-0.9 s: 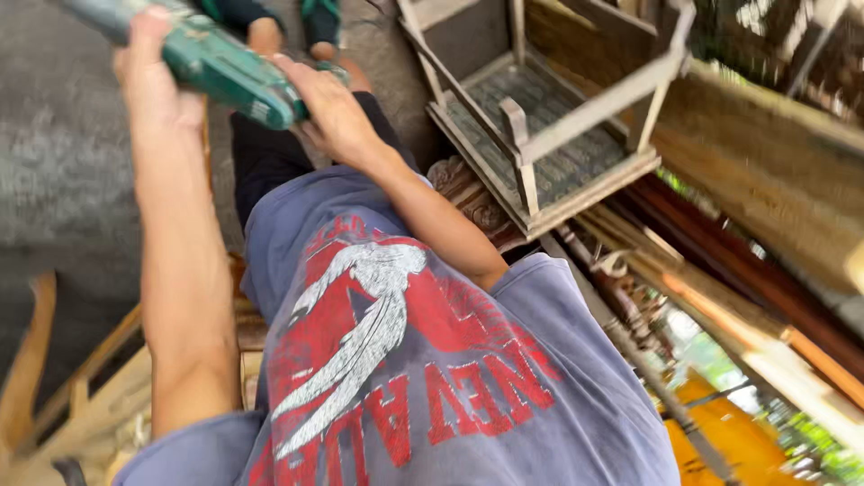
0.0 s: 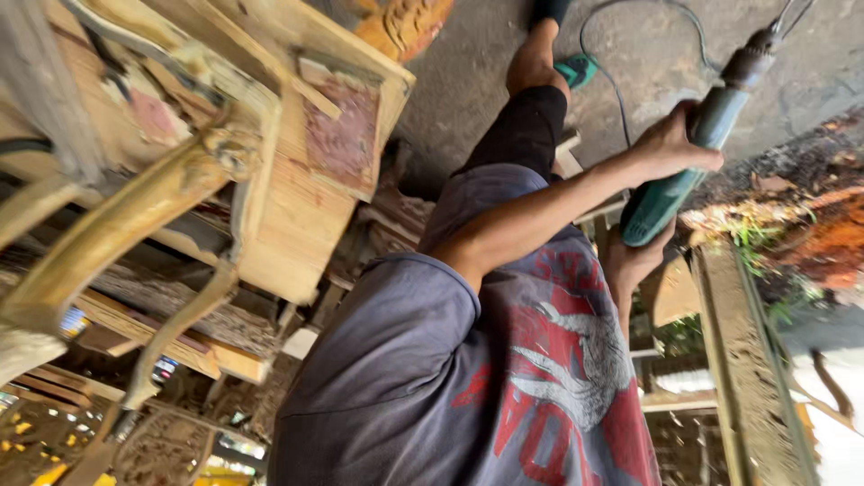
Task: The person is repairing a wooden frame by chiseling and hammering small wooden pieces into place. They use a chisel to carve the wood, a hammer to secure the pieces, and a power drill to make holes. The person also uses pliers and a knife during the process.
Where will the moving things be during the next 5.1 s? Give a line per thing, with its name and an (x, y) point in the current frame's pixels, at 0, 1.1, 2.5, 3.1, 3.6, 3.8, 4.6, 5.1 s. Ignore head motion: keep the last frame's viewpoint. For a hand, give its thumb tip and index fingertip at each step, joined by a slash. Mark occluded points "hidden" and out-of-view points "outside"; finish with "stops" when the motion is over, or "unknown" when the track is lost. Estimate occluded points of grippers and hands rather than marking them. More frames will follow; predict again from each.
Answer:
green and grey power drill: (702, 138) outside outside outside outside outside outside outside
left hand: (719, 168)/(708, 117) outside outside outside outside outside outside outside
right hand: (619, 225)/(672, 210) (605, 59)/(663, 50) (623, 46)/(676, 42) (632, 15)/(690, 8) (632, 15)/(689, 5) (650, 24)/(696, 9) (645, 24)/(694, 17) (629, 42)/(674, 35)

